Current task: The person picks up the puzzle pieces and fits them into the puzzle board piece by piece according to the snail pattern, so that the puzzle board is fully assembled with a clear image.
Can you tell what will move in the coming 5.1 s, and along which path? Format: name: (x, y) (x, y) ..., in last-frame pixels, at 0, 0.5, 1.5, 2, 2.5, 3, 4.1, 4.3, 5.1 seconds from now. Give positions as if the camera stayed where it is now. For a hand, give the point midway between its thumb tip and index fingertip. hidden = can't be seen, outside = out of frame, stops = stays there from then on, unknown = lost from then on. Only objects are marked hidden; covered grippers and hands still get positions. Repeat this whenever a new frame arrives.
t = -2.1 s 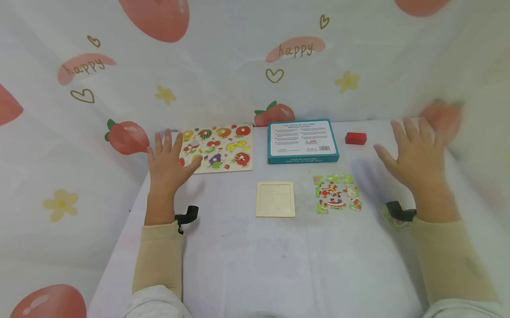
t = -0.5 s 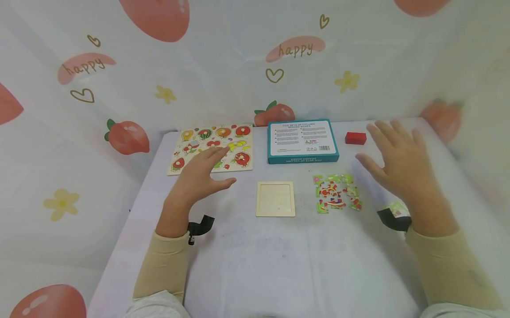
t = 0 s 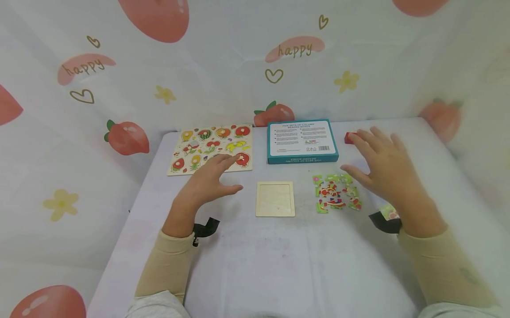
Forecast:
green and pink corner puzzle piece: (318, 179) (318, 179) (318, 179) (318, 179) (318, 179) (318, 181) (321, 165) (320, 163) (303, 167)
left hand: (238, 172) (246, 182) (258, 201) stops
right hand: (347, 153) (332, 163) (323, 176) (319, 183) (319, 183) (319, 183) (324, 168) (325, 166) (309, 171)

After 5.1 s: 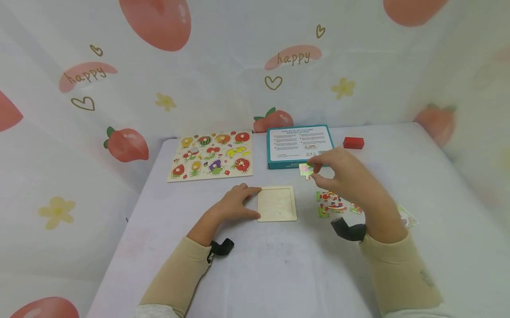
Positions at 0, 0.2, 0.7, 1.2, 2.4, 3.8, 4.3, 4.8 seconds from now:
green and pink corner puzzle piece: (305, 170) (299, 172) (284, 176) (270, 184) (266, 194) stops
right hand: (311, 174) (304, 175) (287, 177) (271, 186) (266, 194) (264, 194) (269, 183) (279, 174)

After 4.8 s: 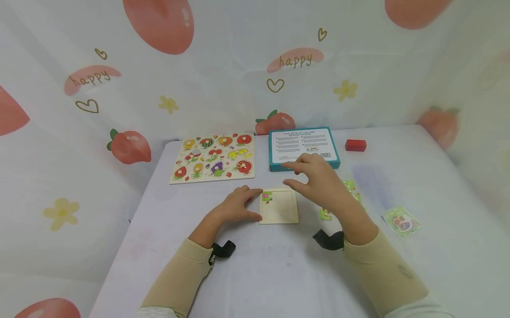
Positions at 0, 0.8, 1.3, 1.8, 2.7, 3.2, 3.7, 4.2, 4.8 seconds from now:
green edge puzzle piece with red tab: (334, 185) (334, 185) (334, 185) (334, 185) (334, 185) (334, 185) (335, 186) (335, 181) (336, 168)
right hand: (281, 176) (314, 159) (334, 152) (347, 155) (349, 176) (341, 184) (337, 187) (338, 181) (341, 171)

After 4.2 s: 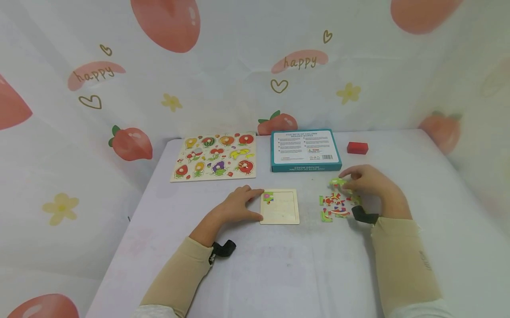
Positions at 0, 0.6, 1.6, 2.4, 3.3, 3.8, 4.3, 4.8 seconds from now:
green edge puzzle piece with red tab: (338, 183) (339, 169) (317, 169) (282, 189) (275, 195) stops
right hand: (340, 183) (343, 173) (323, 174) (285, 192) (278, 198) stops

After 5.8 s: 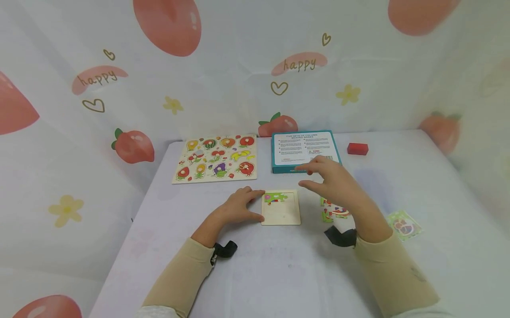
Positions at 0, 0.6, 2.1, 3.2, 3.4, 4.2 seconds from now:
light green corner puzzle piece: (351, 188) (351, 188) (351, 188) (352, 188) (353, 187) (364, 168)
right hand: (297, 178) (322, 165) (368, 169) (354, 190) (354, 190) (367, 170)

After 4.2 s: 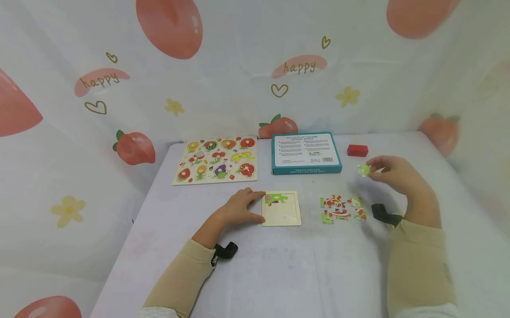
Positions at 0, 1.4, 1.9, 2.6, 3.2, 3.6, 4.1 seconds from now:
light green corner puzzle piece: (363, 170) (341, 165) (319, 170) (300, 183) (292, 194) (290, 197) (289, 198)
right hand: (367, 171) (347, 168) (323, 172) (301, 185) (294, 195) (290, 199) (289, 199)

